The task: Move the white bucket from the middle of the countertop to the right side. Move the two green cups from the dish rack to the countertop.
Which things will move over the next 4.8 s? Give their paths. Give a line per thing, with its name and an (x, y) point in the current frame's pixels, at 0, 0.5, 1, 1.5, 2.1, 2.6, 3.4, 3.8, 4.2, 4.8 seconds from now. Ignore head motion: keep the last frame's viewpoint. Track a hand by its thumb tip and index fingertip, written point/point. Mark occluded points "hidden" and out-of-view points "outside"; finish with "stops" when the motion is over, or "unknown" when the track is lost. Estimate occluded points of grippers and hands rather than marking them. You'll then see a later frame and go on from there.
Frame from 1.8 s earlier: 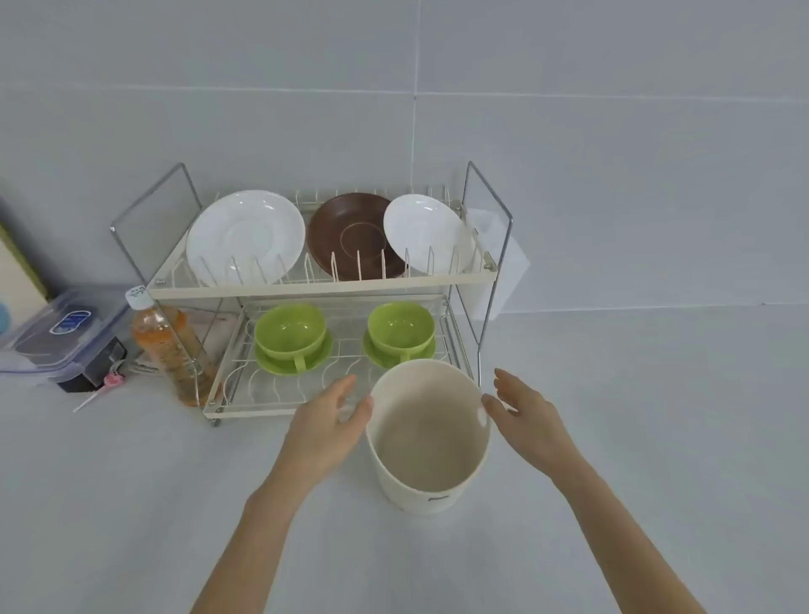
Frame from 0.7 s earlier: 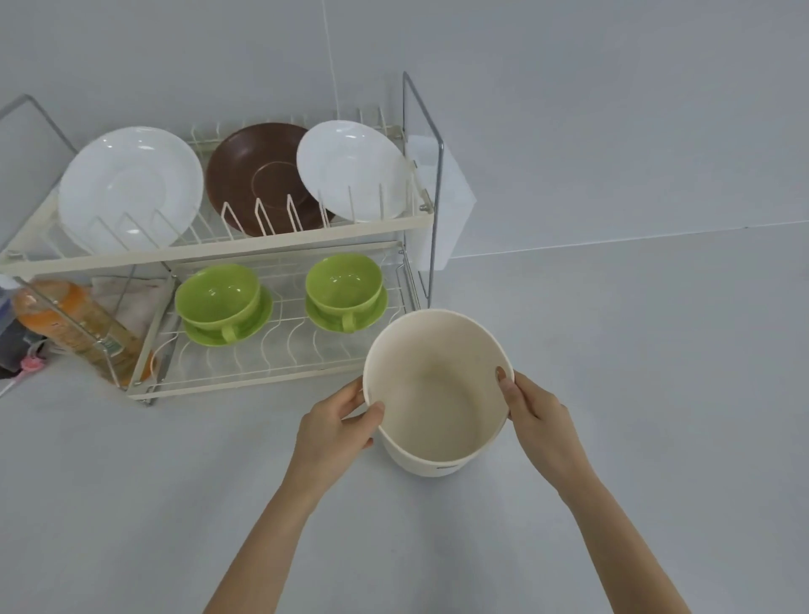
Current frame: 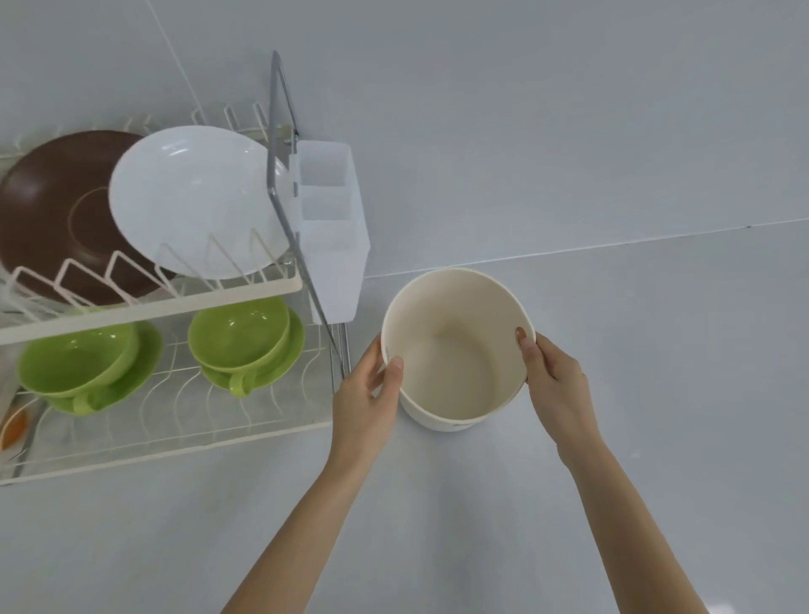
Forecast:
white bucket: (456, 348) (452, 326) (451, 333) stops
green cup: (239, 337) (239, 337) (239, 337) (239, 337) (243, 335) (215, 358) (241, 519) (250, 512) (242, 516) (242, 516)
green saucer: (255, 361) (255, 361) (255, 361) (255, 361) (255, 373) (239, 402) (260, 560) (270, 554) (257, 536) (257, 536)
left hand: (398, 359)/(396, 330) (401, 335)/(396, 308) (381, 405)/(368, 353) (220, 447)/(205, 389) (206, 348)/(206, 336) (173, 381)/(186, 370) (202, 556)/(208, 524) (216, 543)/(222, 519) (134, 502)/(147, 461) (19, 365)/(29, 357)
right hand: (525, 334)/(525, 374) (511, 314)/(501, 338) (478, 384)/(476, 342) (308, 447)/(306, 399) (273, 337)/(293, 331) (255, 367)/(265, 377) (292, 531)/(289, 520) (296, 523)/(307, 500) (230, 487)/(260, 428) (111, 356)/(158, 347)

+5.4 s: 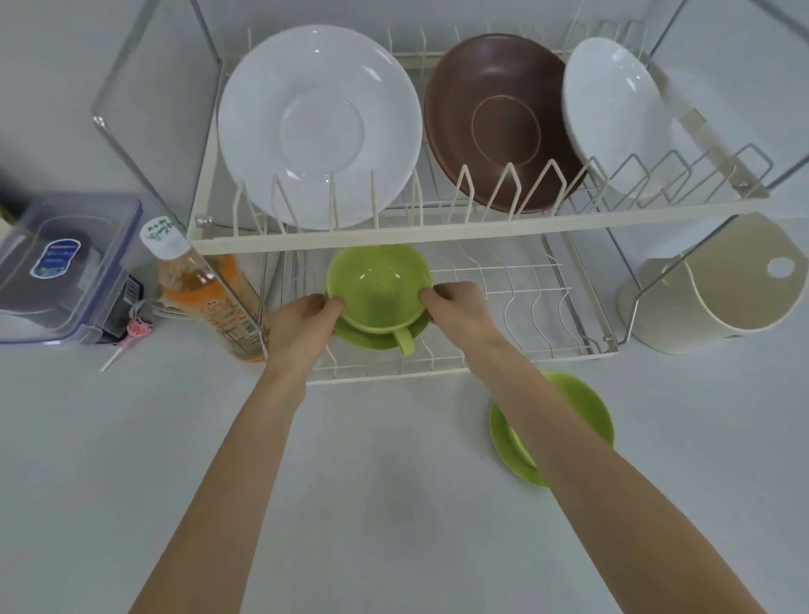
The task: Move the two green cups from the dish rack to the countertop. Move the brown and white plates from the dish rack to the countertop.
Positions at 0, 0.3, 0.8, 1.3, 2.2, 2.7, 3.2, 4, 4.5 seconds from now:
green cup: (379, 287) (394, 353) (402, 444) (398, 442) (392, 422) stops
green saucer: (379, 334) (395, 416) (397, 508) (398, 509) (421, 506) stops
brown plate: (503, 124) (503, 124) (503, 124) (503, 124) (503, 124) (503, 124) (503, 124) (502, 123) outside
small white plate: (617, 118) (617, 118) (617, 118) (617, 118) (617, 118) (617, 118) (617, 118) (611, 129) outside
left hand: (337, 299)/(343, 309) (345, 382)/(343, 362) (359, 465)/(348, 440) (357, 461)/(356, 442) (376, 421)/(348, 373) (506, 197)/(481, 124) (525, 18)/outside (459, 48)/(447, 63) outside
right hand: (422, 294)/(438, 308) (443, 368)/(448, 388) (448, 452)/(448, 457) (439, 451)/(436, 447) (457, 435)/(463, 379) (644, 252)/(624, 166) (667, 57)/outside (641, 18)/(613, 25) outside

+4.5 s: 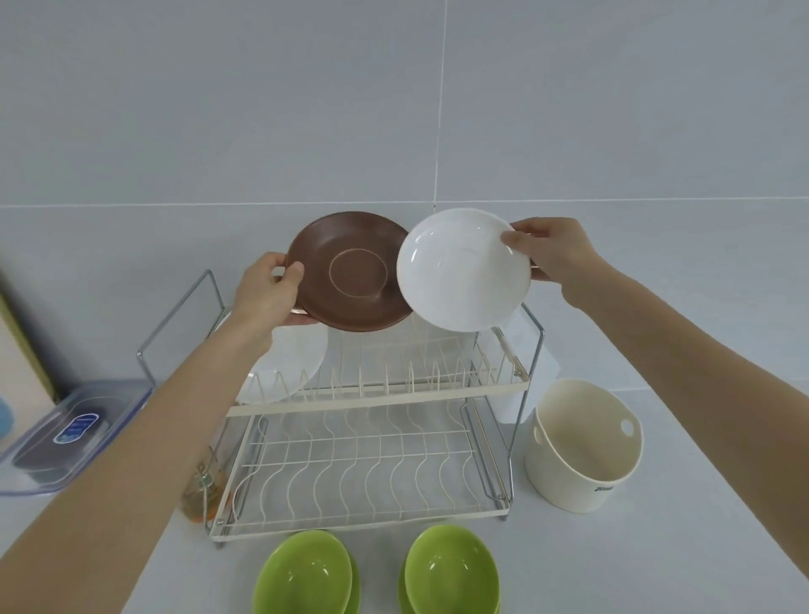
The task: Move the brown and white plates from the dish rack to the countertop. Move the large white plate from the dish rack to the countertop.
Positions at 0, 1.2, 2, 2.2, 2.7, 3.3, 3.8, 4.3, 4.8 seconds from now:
brown plate: (354, 271) outside outside outside stops
small white plate: (463, 270) outside outside outside outside stops
large white plate: (278, 358) (278, 358) (278, 358) (278, 358) (278, 358) (278, 358) (278, 358) (268, 346) (276, 323)
left hand: (295, 265)/(300, 266) outside outside outside outside (310, 504)/(307, 458) (255, 336)/(251, 303) (243, 333)/(226, 312) (237, 310)/(230, 289)
right hand: (506, 235)/(499, 233) outside outside outside outside (447, 512)/(433, 461) (338, 341)/(339, 319) (323, 351)/(318, 350) (335, 326)/(322, 318)

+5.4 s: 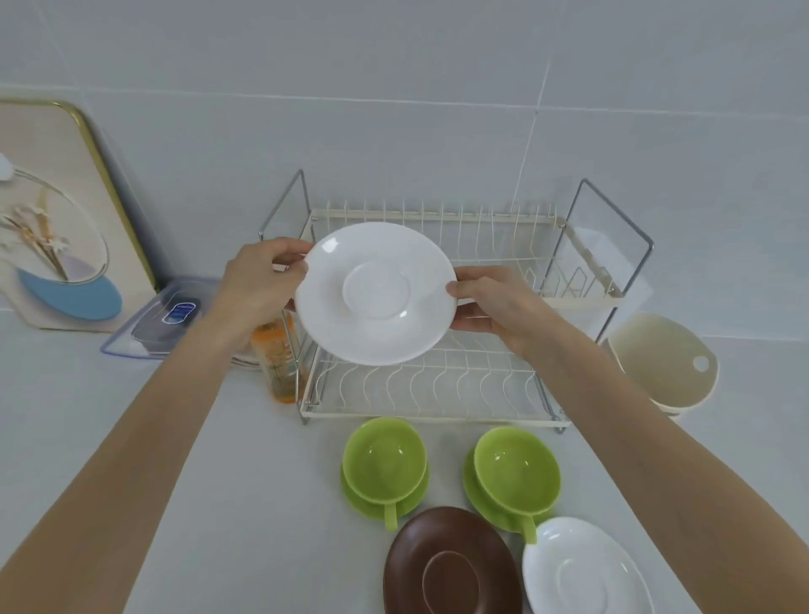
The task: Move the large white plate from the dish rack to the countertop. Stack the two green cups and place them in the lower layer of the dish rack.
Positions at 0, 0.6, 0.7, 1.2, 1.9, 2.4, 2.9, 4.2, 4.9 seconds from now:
green cup: (516, 471) (516, 471) (516, 471) (516, 471) (516, 471) (516, 471) (516, 471) (531, 466) (711, 482)
green cup: (384, 462) (384, 462) (384, 462) (384, 462) (384, 462) (384, 462) (384, 462) (413, 460) (609, 467)
large white plate: (375, 292) (336, 511) (327, 540) (305, 585) (302, 582) stops
left hand: (297, 262)/(312, 244) (268, 480)/(280, 461) (263, 504)/(273, 487) (242, 562)/(253, 544) (257, 573)/(251, 539) (267, 578)/(251, 539) (292, 551)/(263, 502) (418, 503)/(431, 532) (599, 507)/(614, 534)
right hand: (450, 296)/(429, 285) (408, 499)/(385, 483) (400, 527)/(377, 513) (356, 547)/(351, 543) (338, 563)/(356, 549) (340, 553)/(349, 541) (374, 546)/(367, 533) (560, 500)/(562, 528) (733, 527)/(737, 557)

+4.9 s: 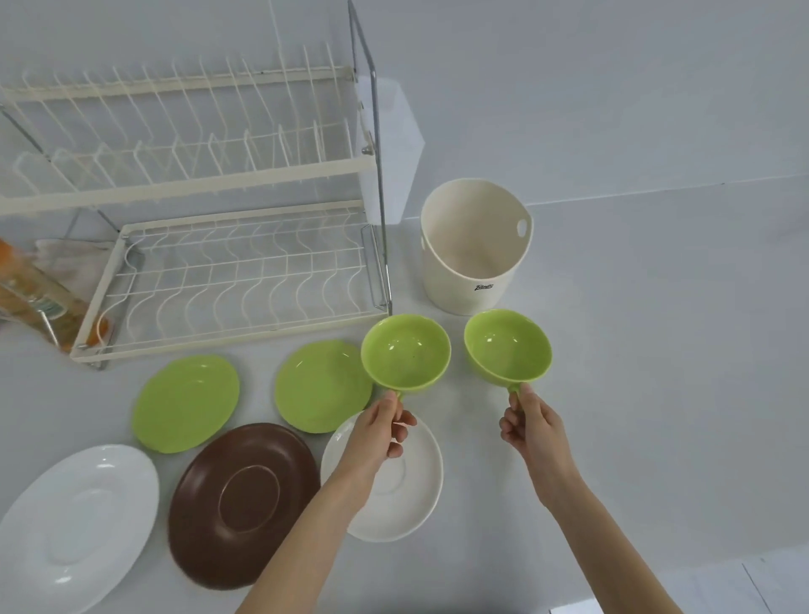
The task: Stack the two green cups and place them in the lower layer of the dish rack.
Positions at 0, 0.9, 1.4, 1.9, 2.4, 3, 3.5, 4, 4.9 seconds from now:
green cup: (507, 347) (515, 349) (452, 325) (428, 341) (428, 345) (428, 347) (414, 341) (280, 304) (162, 245)
green cup: (406, 352) (426, 351) (414, 359) (420, 380) (419, 385) (421, 385) (411, 383) (278, 350) (165, 282)
left hand: (394, 393)/(398, 417) (431, 394)/(440, 411) (428, 398)/(440, 409) (425, 398)/(432, 417) (427, 398)/(433, 417) (384, 363)/(390, 361) (379, 355)/(389, 362) (242, 318)/(249, 312) (123, 253)/(139, 257)
right hand: (519, 385)/(514, 412) (526, 387)/(511, 405) (469, 368)/(455, 393) (448, 377)/(436, 403) (446, 374)/(442, 399) (470, 343)/(463, 353) (450, 342)/(436, 353) (324, 304)/(309, 307) (196, 236)/(194, 248)

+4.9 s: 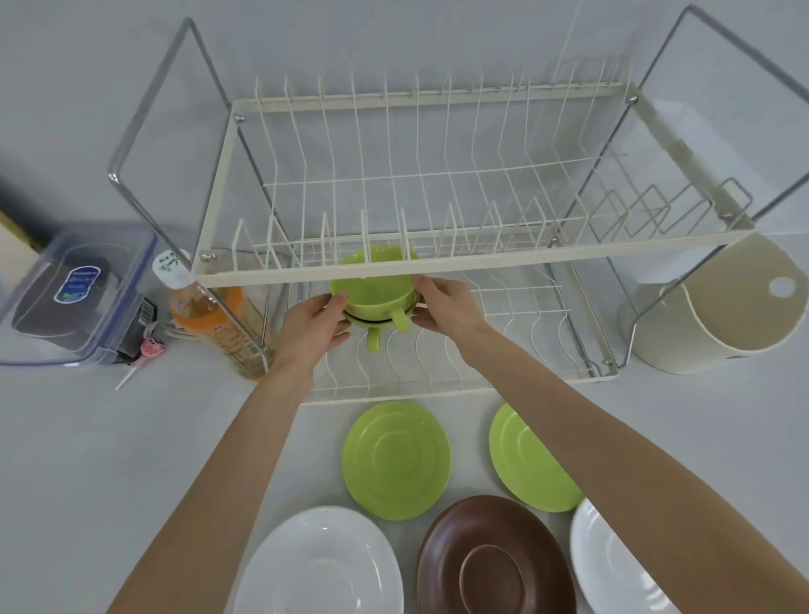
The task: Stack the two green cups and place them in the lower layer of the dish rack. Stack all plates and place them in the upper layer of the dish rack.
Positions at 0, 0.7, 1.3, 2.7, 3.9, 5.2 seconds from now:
brown plate: (494, 567) (494, 567) (494, 567) (394, 577) (383, 610) (485, 586)
small white plate: (617, 567) (617, 567) (617, 567) (617, 567) (617, 567) (646, 544)
left hand: (342, 290)/(343, 289) (348, 292)/(336, 287) (395, 417)/(387, 398) (326, 509)/(317, 541) (318, 569)/(315, 579) (422, 580)/(420, 595)
right hand: (417, 274)/(404, 284) (414, 279)/(409, 291) (486, 408)/(473, 386) (459, 512)/(450, 504) (443, 545)/(436, 547) (679, 503)/(655, 478)

